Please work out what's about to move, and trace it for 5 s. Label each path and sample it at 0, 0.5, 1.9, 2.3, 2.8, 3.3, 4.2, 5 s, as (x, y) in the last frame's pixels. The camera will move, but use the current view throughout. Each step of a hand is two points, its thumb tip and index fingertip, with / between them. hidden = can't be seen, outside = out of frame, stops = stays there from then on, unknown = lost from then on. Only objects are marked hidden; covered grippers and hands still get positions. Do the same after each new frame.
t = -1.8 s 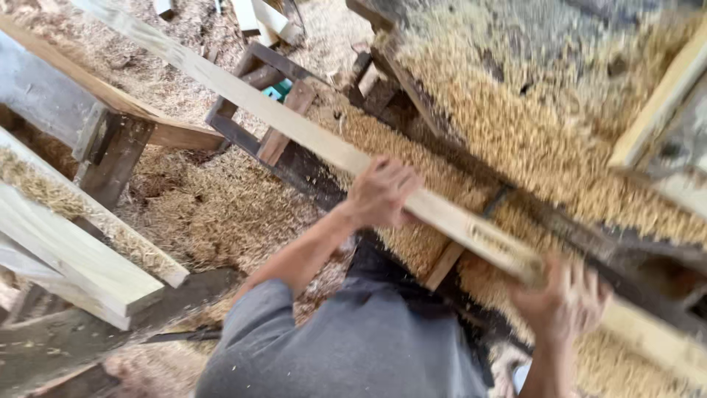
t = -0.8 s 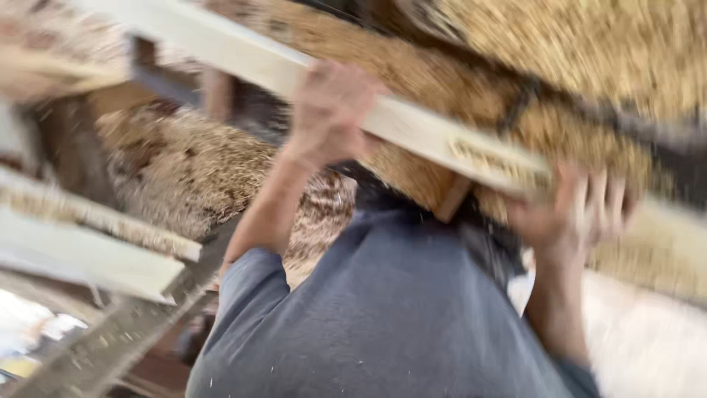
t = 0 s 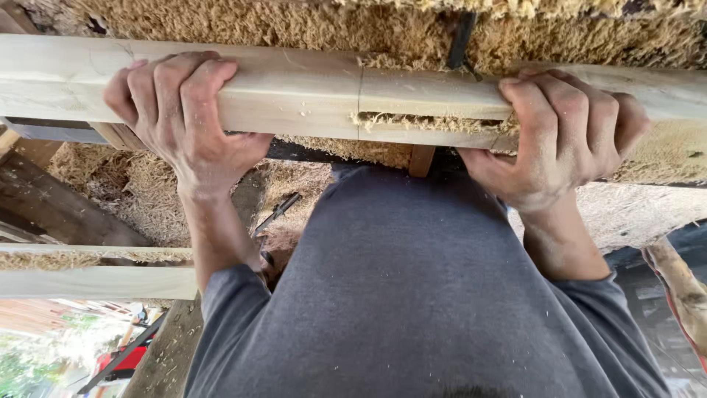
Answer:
long pale wooden beam with mortise slots: (387, 102) (383, 129) (376, 131) (375, 135) (377, 118) (415, 132) (384, 125) (516, 123)
left hand: (263, 92)/(224, 80) (265, 114)/(225, 88) (296, 96)/(270, 83) (303, 102)/(276, 77) (294, 75)/(269, 76) (330, 104)/(317, 95) (297, 95)/(276, 86) (413, 97)/(408, 81)
right hand: (457, 130)/(511, 107) (451, 152)/(496, 113) (465, 151)/(499, 119) (455, 145)/(503, 115) (464, 135)/(517, 96) (500, 171)/(554, 132) (486, 155)/(521, 116) (599, 160)/(644, 117)

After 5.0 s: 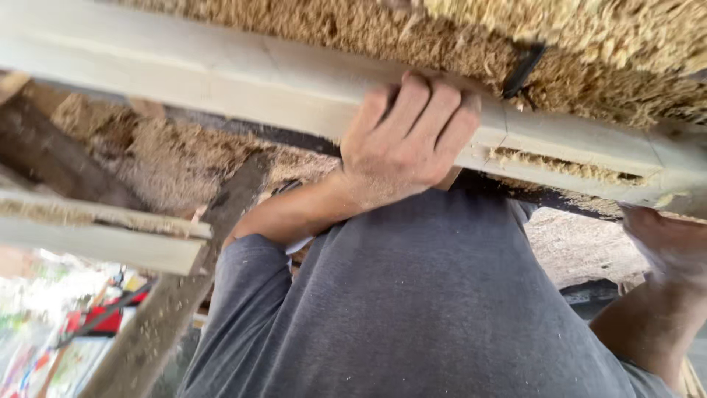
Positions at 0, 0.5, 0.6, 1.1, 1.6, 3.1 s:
long pale wooden beam with mortise slots: (552, 149) (448, 131) (443, 129) (503, 131) (485, 121) (451, 140)
left hand: (462, 107)/(458, 91) (334, 87)/(327, 64) (333, 97)/(308, 66) (423, 114)/(388, 76) (369, 81)/(358, 59) (382, 137)/(351, 84)
right hand: (622, 197)/(675, 163) (524, 169)/(610, 144) (507, 162)/(594, 134) (579, 180)/(647, 147) (587, 157)/(662, 119) (497, 167)/(566, 144)

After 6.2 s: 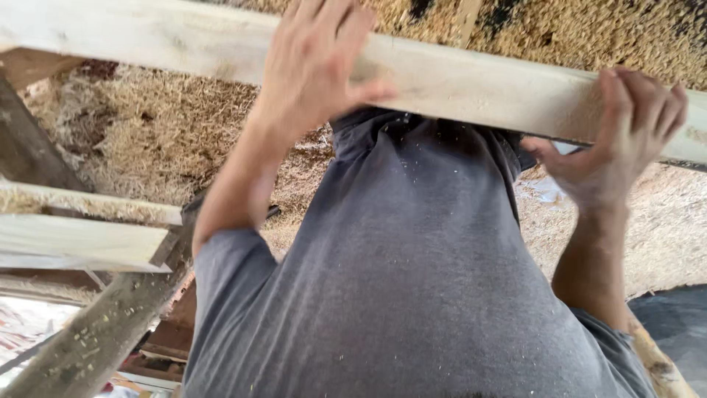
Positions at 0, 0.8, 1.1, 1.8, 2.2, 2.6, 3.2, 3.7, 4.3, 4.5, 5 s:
long pale wooden beam with mortise slots: (475, 86) (466, 74) (466, 66) (468, 63) (472, 53) (458, 60) (473, 65) (479, 52) (456, 76) (467, 53) (465, 54)
left hand: (401, 117)/(380, 15) (386, 87)/outside (383, 72)/outside (346, 22)/outside (349, 17)/outside (387, 82)/outside (363, 46)/(365, 5) (369, 36)/outside (378, 78)/(357, 9) (376, 39)/outside (380, 44)/outside
right hand: (535, 141)/(610, 77) (504, 138)/(584, 80) (503, 134)/(588, 71) (509, 132)/(600, 69) (517, 122)/(610, 57) (536, 102)/(600, 49) (597, 80)/(613, 70) (601, 74)/(618, 67) (580, 85)/(593, 83) (603, 71)/(611, 62) (609, 62)/(614, 59)

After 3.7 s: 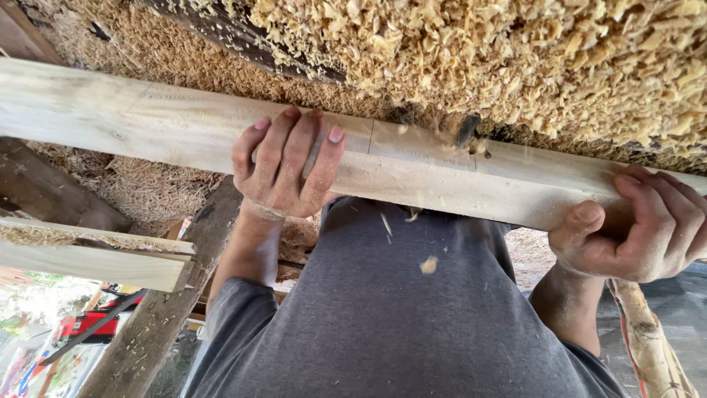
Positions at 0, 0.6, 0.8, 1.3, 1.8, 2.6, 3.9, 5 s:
long pale wooden beam with mortise slots: (462, 177) (441, 181) (451, 165) (448, 174) (458, 181) (468, 183) (477, 185) (483, 188)
left hand: (344, 153)/(335, 127) (357, 183)/(330, 126) (354, 148)/(325, 112) (357, 159)/(325, 107) (369, 176)/(346, 131) (351, 165)/(356, 141) (354, 154)/(364, 141) (366, 166)/(377, 146)
right hand: (592, 209)/(621, 185) (574, 197)/(595, 181) (600, 196)/(617, 169) (604, 197)/(618, 175) (628, 205)/(632, 182) (635, 213)/(636, 190) (651, 206)/(646, 187) (674, 208)/(654, 193)

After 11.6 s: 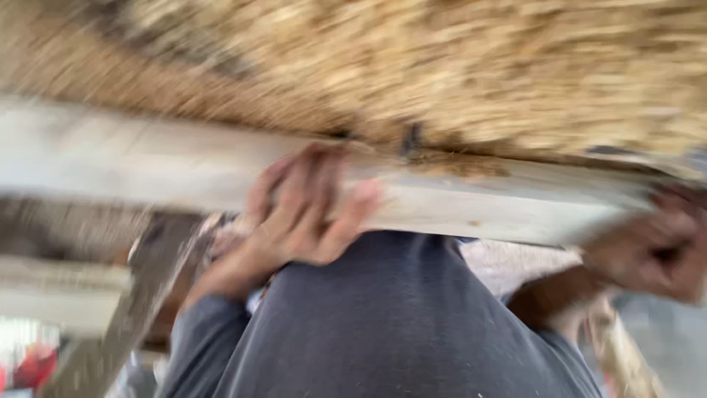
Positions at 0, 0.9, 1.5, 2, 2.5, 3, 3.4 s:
long pale wooden beam with mortise slots: (486, 199) (445, 185) (441, 206) (426, 147) (408, 177) (417, 153) (417, 170)
left hand: (373, 195)/(366, 181) (379, 228)/(339, 145) (373, 226)/(335, 144) (367, 191)/(322, 97) (348, 177)/(297, 102) (337, 180)/(267, 74) (335, 183)/(268, 99)
right hand: (683, 219)/(667, 203) (477, 212)/(550, 161) (472, 209)/(543, 179) (458, 176)/(537, 152) (436, 177)/(516, 149) (426, 176)/(509, 140) (417, 196)/(502, 147)

